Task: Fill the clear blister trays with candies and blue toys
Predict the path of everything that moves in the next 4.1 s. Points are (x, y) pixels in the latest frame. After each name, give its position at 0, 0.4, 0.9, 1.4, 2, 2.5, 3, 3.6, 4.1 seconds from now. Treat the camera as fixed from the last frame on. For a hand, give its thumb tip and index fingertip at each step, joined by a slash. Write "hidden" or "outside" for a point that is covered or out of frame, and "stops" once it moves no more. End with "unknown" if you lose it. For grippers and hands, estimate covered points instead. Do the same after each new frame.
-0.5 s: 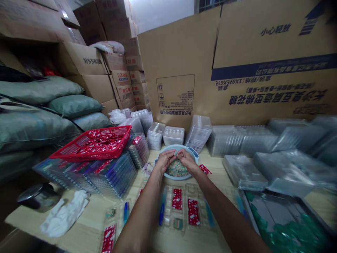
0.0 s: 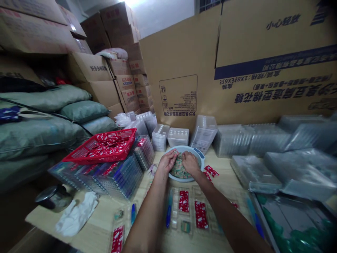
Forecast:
small green-and-white wrapped candy: hidden (173, 150) (175, 153) (179, 153) (182, 156) (184, 153) (206, 189) (189, 190) (199, 183)
right hand: (184, 156)/(183, 156) (184, 168)/(185, 161) (186, 161)/(186, 157) (185, 156)/(184, 155) (183, 160)/(179, 154) (187, 157)/(184, 146) (236, 191)/(225, 186) outside/(234, 251) outside/(212, 231)

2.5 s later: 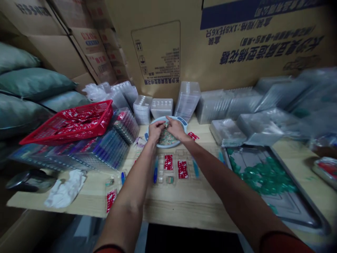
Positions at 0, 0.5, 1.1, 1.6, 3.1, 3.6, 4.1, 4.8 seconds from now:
small green-and-white wrapped candy: (166, 124) (185, 151) (171, 154) (180, 147) hidden hidden (179, 156) (179, 156)
left hand: (165, 124)/(164, 121) (184, 155)/(186, 151) (174, 158)/(175, 155) (179, 154)/(183, 149) (170, 142)/(171, 136) unknown
right hand: (169, 126)/(166, 117) (209, 147)/(201, 146) (220, 201)/(204, 188) (204, 196)/(189, 179) (184, 153)/(174, 151) (166, 135)/(168, 131) (166, 130)/(169, 130) (167, 128)/(167, 127)

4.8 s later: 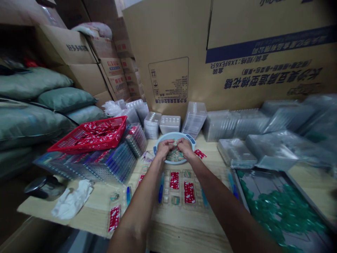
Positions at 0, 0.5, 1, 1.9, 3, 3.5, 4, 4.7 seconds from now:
small green-and-white wrapped candy: (175, 143) (173, 144) (173, 143) (174, 143) (173, 142) (172, 140) (213, 162) (212, 165)
left hand: (176, 146)/(174, 141) (173, 144)/(172, 140) (174, 143)/(172, 140) (174, 143)/(173, 141) (174, 141)/(173, 140) (176, 139)/(173, 136) (213, 166)/(215, 164) (209, 168)/(212, 170)
right hand: (176, 144)/(175, 143) (174, 145)/(174, 145) (175, 147)/(175, 146) (172, 142)/(173, 144) (175, 144)/(174, 144) (182, 158)/(176, 153) (217, 203)/(211, 187) (217, 206)/(211, 188)

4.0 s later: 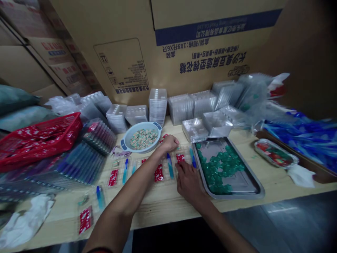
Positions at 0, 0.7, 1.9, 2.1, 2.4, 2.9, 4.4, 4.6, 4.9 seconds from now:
left hand: (178, 147)/(179, 145) (175, 149)/(177, 151) (140, 141)/(142, 135) (140, 140)/(143, 134) (170, 148)/(172, 147) (179, 147)/(176, 144) (148, 140)/(143, 138) (151, 145)/(144, 142) (152, 146)/(145, 142)
right hand: (180, 176)/(176, 165) (180, 179)/(175, 165) (171, 141)/(167, 139) (184, 146)/(179, 143) (187, 153)/(182, 151) (186, 156)/(177, 153) (145, 135)/(143, 137) unknown

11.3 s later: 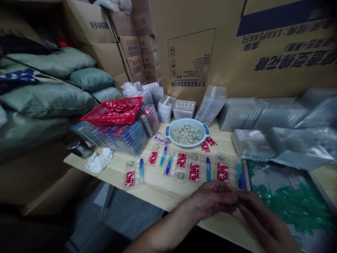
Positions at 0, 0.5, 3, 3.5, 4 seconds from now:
clear plastic blister lid: (298, 161) (298, 161) (295, 152) (250, 135) (249, 134)
left hand: (238, 199)/(235, 195) (177, 168)/(177, 165) unknown

